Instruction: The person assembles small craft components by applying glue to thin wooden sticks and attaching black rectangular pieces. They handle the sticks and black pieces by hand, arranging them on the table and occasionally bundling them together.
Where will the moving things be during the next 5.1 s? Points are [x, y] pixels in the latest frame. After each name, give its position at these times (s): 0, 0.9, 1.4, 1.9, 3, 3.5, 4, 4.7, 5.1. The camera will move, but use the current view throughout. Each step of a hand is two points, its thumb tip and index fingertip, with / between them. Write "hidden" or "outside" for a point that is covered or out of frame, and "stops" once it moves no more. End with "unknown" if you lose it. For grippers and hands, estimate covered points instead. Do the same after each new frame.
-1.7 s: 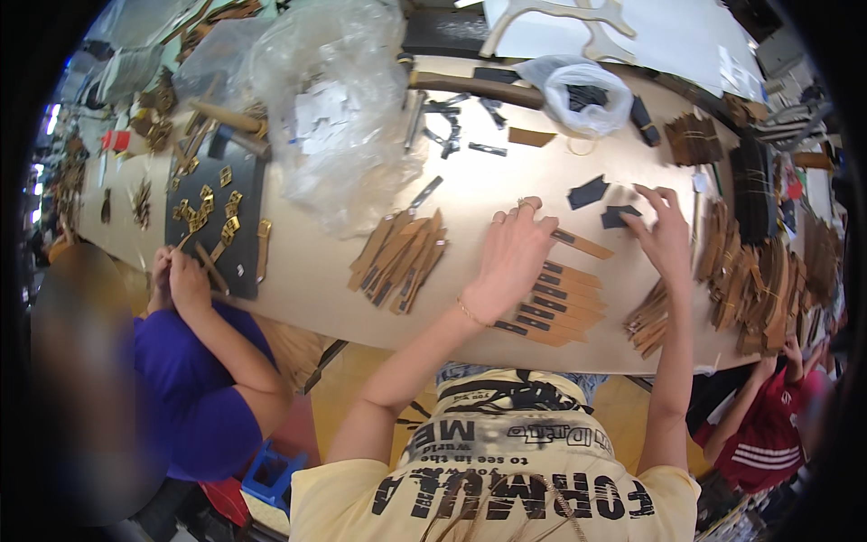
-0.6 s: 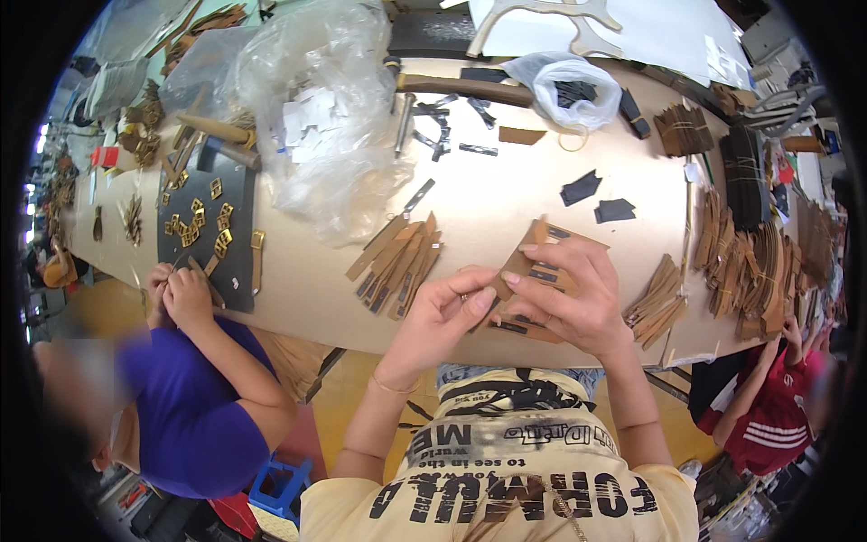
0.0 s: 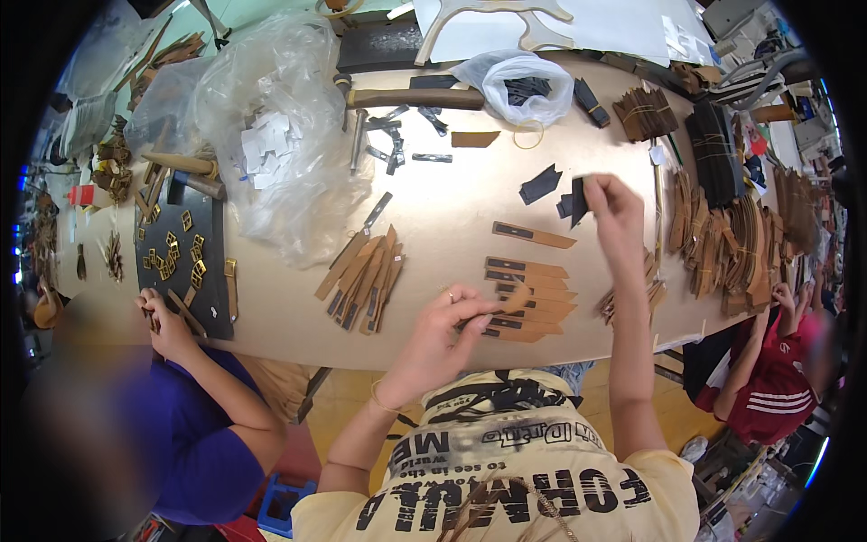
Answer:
tan strip with black end: [509, 301] [535, 255] [529, 255] stops
small black piece: [578, 201] [549, 258] hidden hidden hidden hidden hidden hidden hidden
tan strip with black end: hidden [343, 263] [343, 263] [346, 254] [491, 308] [474, 286] [495, 297] [494, 296] [501, 303]
small black piece: hidden hidden hidden hidden hidden hidden hidden [578, 200] [543, 180]
left hand: [482, 320]/[492, 307] [521, 261]/[528, 249] [451, 255]/[448, 242] [338, 280]/[332, 265] [469, 320]/[483, 310] [445, 309]/[453, 296] [466, 317]/[478, 303] [466, 314]/[479, 298] [470, 321]/[484, 305]
right hand: [576, 184]/[570, 187] [561, 266]/[545, 252] [557, 266]/[556, 259] [553, 255]/[555, 237] [517, 287]/[509, 277] [557, 184]/[560, 182] [593, 176]/[590, 174] [593, 199]/[599, 192] [567, 185]/[566, 182]

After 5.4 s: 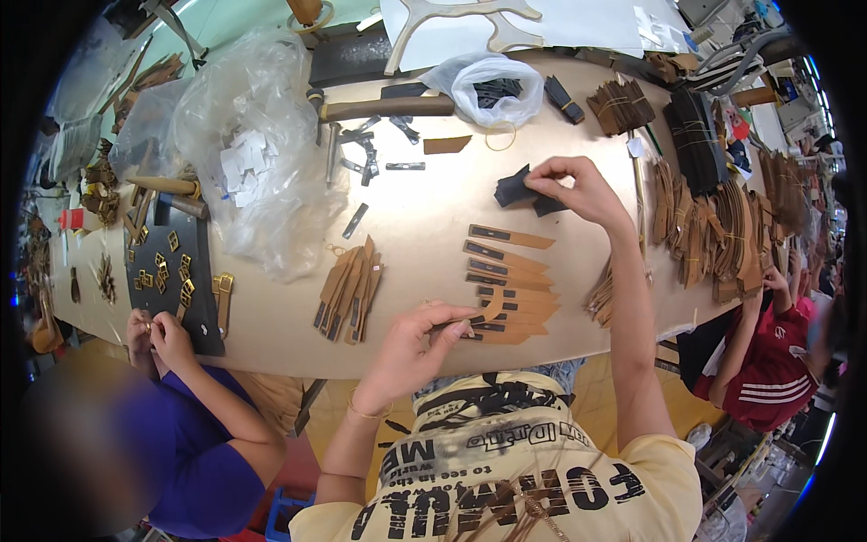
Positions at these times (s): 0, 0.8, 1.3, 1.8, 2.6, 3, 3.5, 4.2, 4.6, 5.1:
tan strip with black end: [489, 309] [476, 298] [477, 300] [476, 301] [480, 301] [477, 307] [490, 331] [431, 296] stops
small black piece: [515, 182] [497, 160] [497, 160] [497, 160] [496, 161] [505, 160] [511, 329] hidden hidden hidden
small black piece: hidden hidden [522, 179] [569, 188] [560, 214] stops
left hand: [461, 327]/[473, 312] [451, 317]/[465, 301] [454, 321]/[465, 307] [456, 317]/[465, 306] [457, 320]/[465, 309] [453, 322]/[461, 309] [473, 336]/[484, 322] [336, 309]/[322, 291] [323, 300]/[323, 288] [331, 308]/[326, 292]
right hand: [533, 185]/[530, 181] [524, 190]/[530, 177] [524, 185]/[529, 174] [573, 175]/[564, 181] [518, 168]/[522, 152] [517, 171]/[523, 161] [507, 336]/[497, 318] [425, 289]/[425, 275] [366, 281]/[350, 266] [350, 284]/[344, 270]

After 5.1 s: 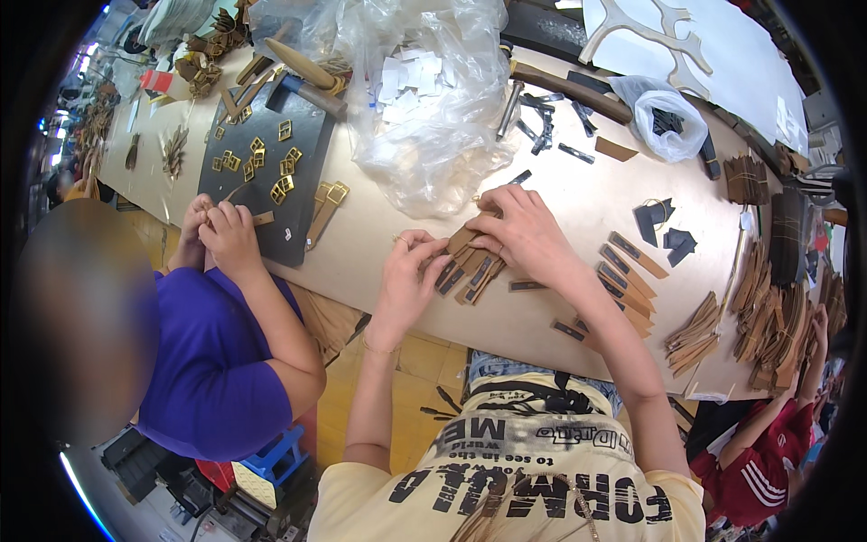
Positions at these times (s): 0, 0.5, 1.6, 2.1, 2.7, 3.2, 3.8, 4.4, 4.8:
tan strip with white sticker: [461, 244] [469, 243] [566, 252] [563, 249] [580, 278] [557, 228] [559, 232] [560, 210] [558, 211]
tan strip with black end: hidden [479, 250] [582, 233] [587, 252] [587, 252] [587, 252] [587, 252] [579, 252] [579, 249]
small black piece: hidden hidden hidden [663, 222] [635, 275] [698, 247] [650, 222] stops
left hand: [445, 258]/[446, 241] [453, 249]/[459, 245] [544, 247]/[551, 232] [503, 250]/[509, 224] [586, 282]/[590, 271] [554, 252]/[559, 237] [543, 256]/[555, 236] [540, 230]/[541, 205] [554, 258]/[557, 230]
right hand: [478, 242]/[475, 226] [478, 223]/[486, 215] [578, 258]/[578, 244] [629, 254]/[634, 252] [617, 293]/[614, 277] [685, 252]/[687, 241] [639, 247]/[646, 244] [594, 256]/[601, 247] [586, 249]/[595, 237]

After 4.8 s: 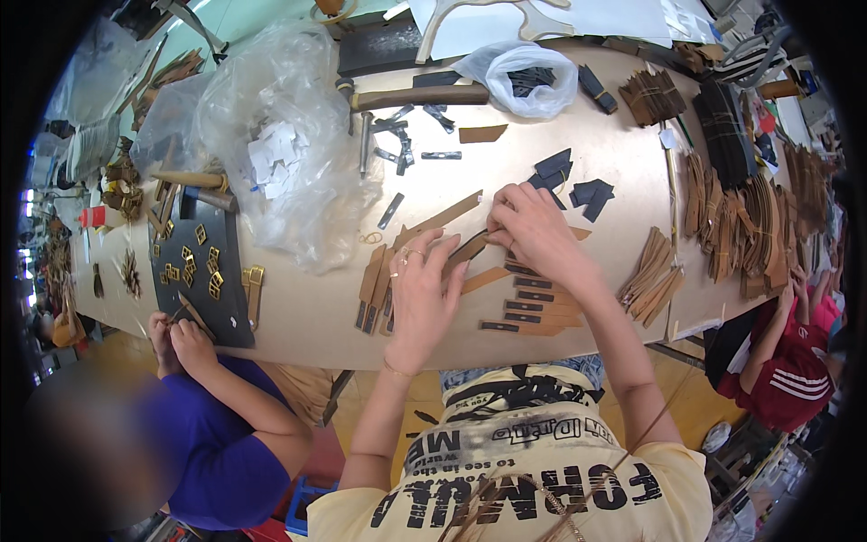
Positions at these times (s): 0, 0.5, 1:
tan strip with black end: [466, 251] [517, 287] [514, 276]
left hand: [457, 263]/[450, 237] [485, 304]/[500, 279] [498, 315]/[496, 260]
right hand: [491, 241]/[496, 226] [559, 269]/[555, 267] [518, 316]/[514, 290]

